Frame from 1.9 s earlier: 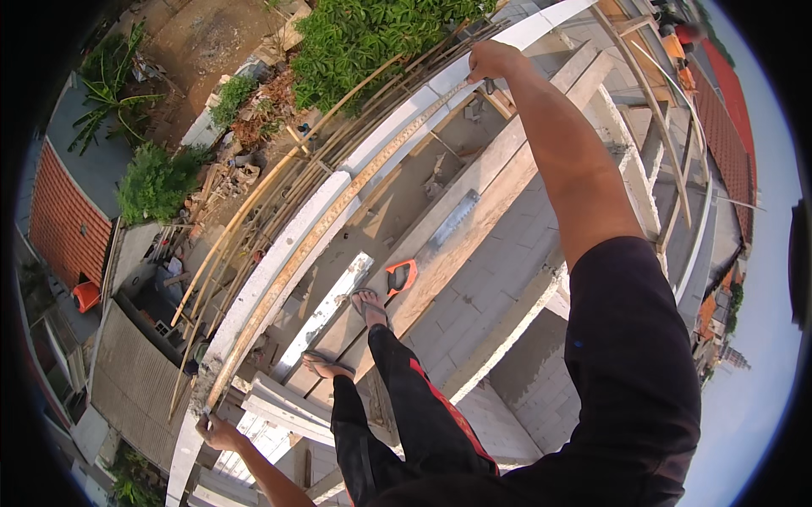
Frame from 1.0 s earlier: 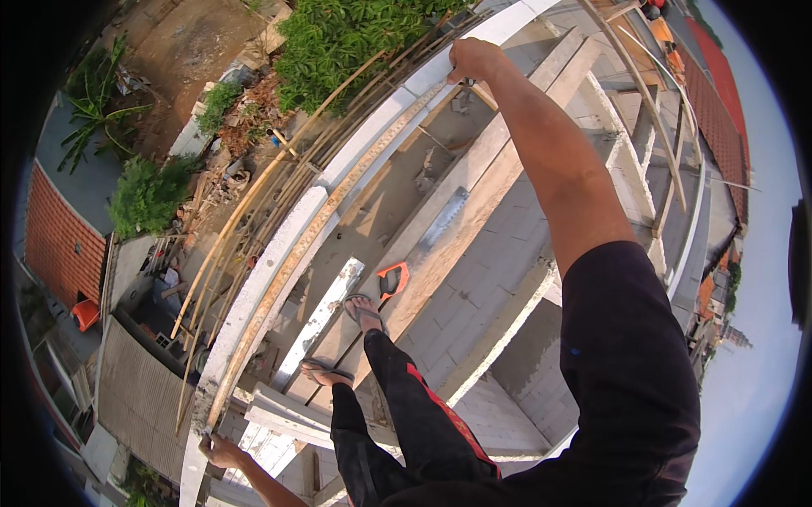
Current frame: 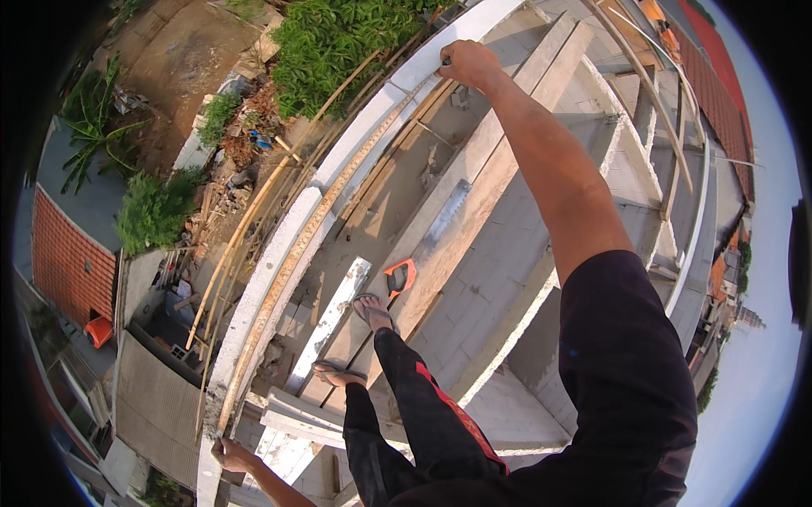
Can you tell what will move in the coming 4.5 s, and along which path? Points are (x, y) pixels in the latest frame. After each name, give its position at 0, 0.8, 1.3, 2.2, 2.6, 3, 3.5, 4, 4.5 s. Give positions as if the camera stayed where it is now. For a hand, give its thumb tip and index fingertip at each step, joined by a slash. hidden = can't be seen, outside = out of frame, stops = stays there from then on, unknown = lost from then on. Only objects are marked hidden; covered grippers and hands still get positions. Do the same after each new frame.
black and yellow tape measure: (447, 63) (446, 58) (444, 61) (455, 75) (447, 63) (519, 230) (558, 429) (501, 466) (416, 476)
left hand: (219, 437)/(222, 438) (213, 440)/(215, 442) (208, 436)/(209, 436) (210, 433)/(212, 434) (207, 432)/(209, 431) (189, 486)/(188, 483) (138, 490)/(136, 484) (148, 465)/(147, 459) (385, 488)/(382, 476)
right hand: (440, 74)/(444, 63) (439, 69)/(445, 60) (435, 67)/(444, 59) (457, 82)/(463, 73) (444, 69)/(450, 61) (517, 248)/(517, 230) (546, 439)/(541, 412) (492, 486)/(490, 458) (412, 496)/(420, 454)

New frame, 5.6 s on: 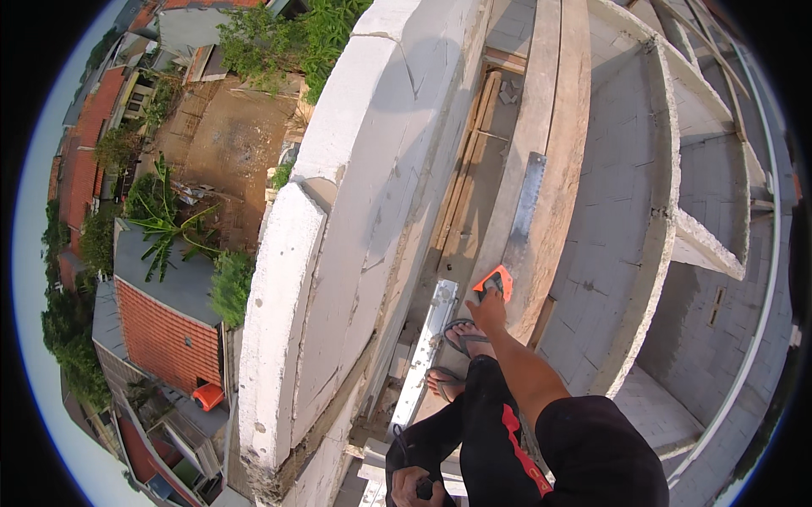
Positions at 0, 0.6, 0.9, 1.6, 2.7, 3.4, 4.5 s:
black and yellow tape measure: (424, 487) (442, 490) (439, 468) (350, 132) (362, 150) (366, 155) (377, 168)
hand saw with orange handle: (515, 241) (534, 249) (634, 238) (420, 5) (405, 1) (533, 56) outside
left hand: (437, 482)/(426, 474) (453, 482)/(445, 477) (456, 466)/(445, 460) (377, 117)/(305, 118) (382, 140)/(310, 134) (384, 145)/(316, 137) (389, 162)/(320, 145)
right hand: (469, 303)/(490, 291) (516, 299)/(528, 296) (645, 342)/(641, 351) (541, 13)/(534, 10) outside (667, 75)/(644, 71) unknown

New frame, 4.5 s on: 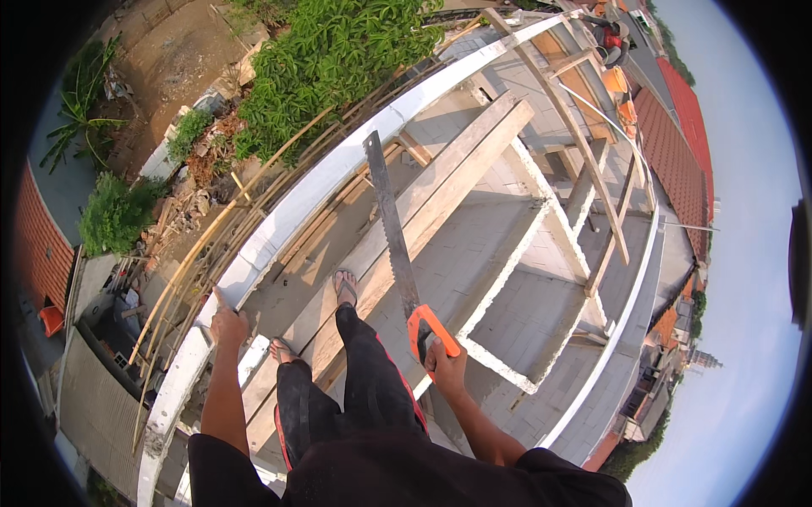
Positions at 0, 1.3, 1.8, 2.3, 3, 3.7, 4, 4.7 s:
black and yellow tape measure: (236, 314) (236, 313) (230, 315) (221, 317) (259, 334) (373, 241) (370, 252) (370, 252)
hand saw with orange handle: (401, 264) (403, 265) (377, 212) (364, 181) (415, 231) (434, 271) (428, 253) (302, 252)
left hand: (242, 313)/(212, 286) (237, 312)/(211, 283) (233, 319)/(203, 289) (229, 318)/(204, 288) (280, 316)/(267, 292) (385, 254)/(390, 244) (378, 266)/(387, 245) (243, 270)/(221, 264)
right hand: (437, 335)/(435, 350) (416, 350)/(411, 357) (394, 289)/(396, 271) (360, 240)/(374, 216) (422, 269)/(413, 246) (424, 317)/(413, 307) (432, 307)/(418, 296) (336, 298)/(334, 269)

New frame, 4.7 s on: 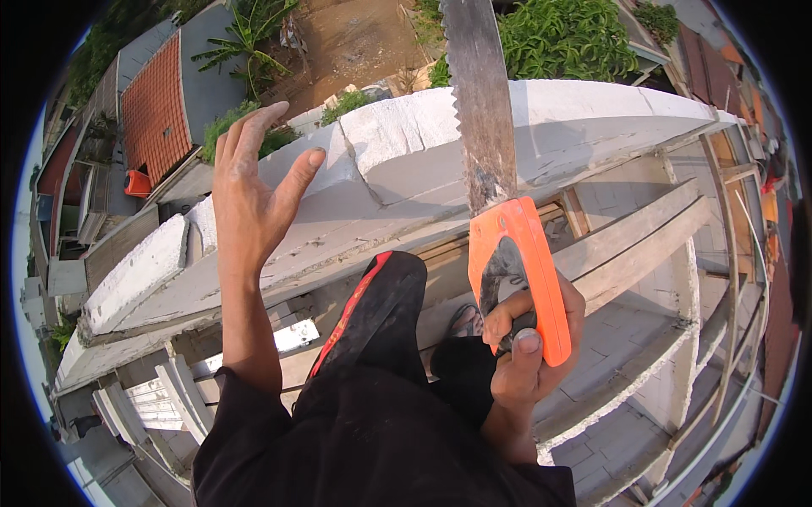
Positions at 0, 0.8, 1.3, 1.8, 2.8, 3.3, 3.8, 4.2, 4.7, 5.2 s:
hand saw with orange handle: (491, 171) (442, 173) (431, 169) (428, 163) (447, 208) (452, 230) (458, 254) (462, 249) (473, 279) (484, 304)
left hand: (323, 151)/(286, 111) (346, 155)/(307, 142) (355, 143)/(313, 131) (366, 158)/(326, 118) (395, 181)/(346, 106) (388, 176)/(342, 107) (387, 176)/(343, 108) (384, 176)/(342, 110) (387, 174)/(342, 106) (395, 177)/(347, 107)
right hand: (527, 332)/(538, 262) (494, 314)/(505, 252) (478, 297)/(493, 243) (469, 311)/(491, 248) (513, 360)/(520, 308) (505, 386)/(523, 334) (499, 409)/(518, 368) (498, 389)/(519, 344) (510, 425)/(532, 383) (518, 443)/(537, 408)

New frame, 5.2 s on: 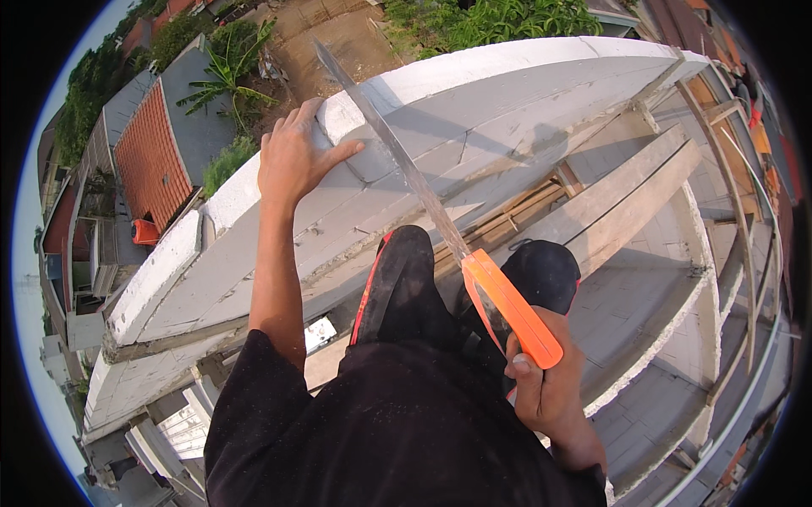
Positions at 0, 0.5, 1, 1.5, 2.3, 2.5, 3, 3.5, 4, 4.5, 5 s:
hand saw with orange handle: (434, 208) (417, 179) (393, 151) (396, 154) (384, 149) (382, 140) (389, 143) (390, 145) (397, 155) (393, 153) (424, 174)
left hand: (365, 149)/(319, 106) (365, 147)/(320, 103) (361, 146)/(320, 102) (361, 147)/(321, 104) (373, 152)/(323, 106) (377, 145)/(330, 104) (383, 146)/(334, 103) stops
right hand: (503, 344)/(515, 305) (490, 306)/(493, 267) (478, 258)/(481, 229) (471, 253)/(476, 217) (509, 228)/(490, 211) (505, 231)/(486, 219) (500, 246)/(487, 210) (501, 241)/(489, 201) (505, 264)/(504, 252) (486, 271)/(479, 240) (527, 300)/(517, 279)

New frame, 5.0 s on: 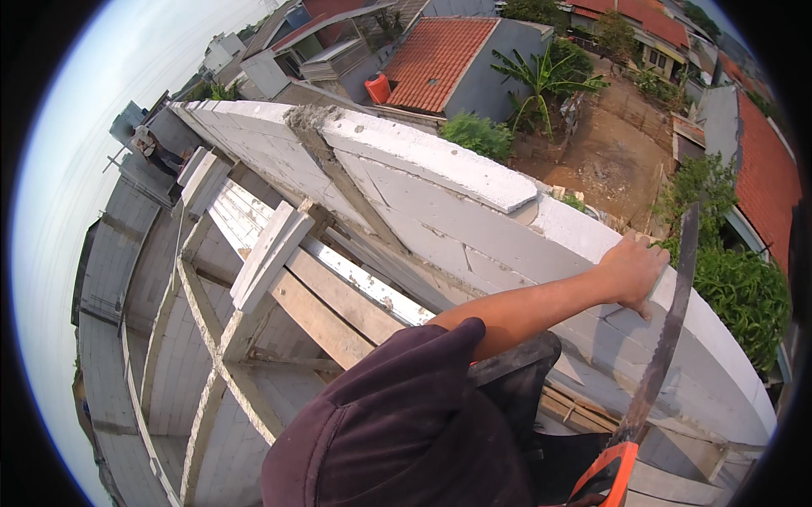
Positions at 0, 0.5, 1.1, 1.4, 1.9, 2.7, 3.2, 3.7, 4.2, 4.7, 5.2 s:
hand saw with orange handle: (653, 378) (660, 361) (648, 381) (679, 342) (670, 363) (670, 357) (651, 384) (634, 415) (662, 388) (672, 363) (671, 372)
left hand: (643, 321)/(656, 260) (647, 319)/(656, 260) (637, 309)/(651, 246) (642, 311)/(654, 254) (640, 307)/(653, 249) (642, 304)/(654, 248) (637, 307)/(648, 250) (640, 308)/(652, 250) stops
right hand: (605, 494)/(606, 477) (615, 468)/(621, 452) (590, 495)/(622, 470) (644, 430)/(661, 415) (622, 447)/(649, 431) (619, 443)/(641, 430) (591, 479)/(617, 464) (572, 504)/(604, 490) (622, 468)/(643, 453) (627, 453)/(644, 438) (624, 450)/(642, 437)

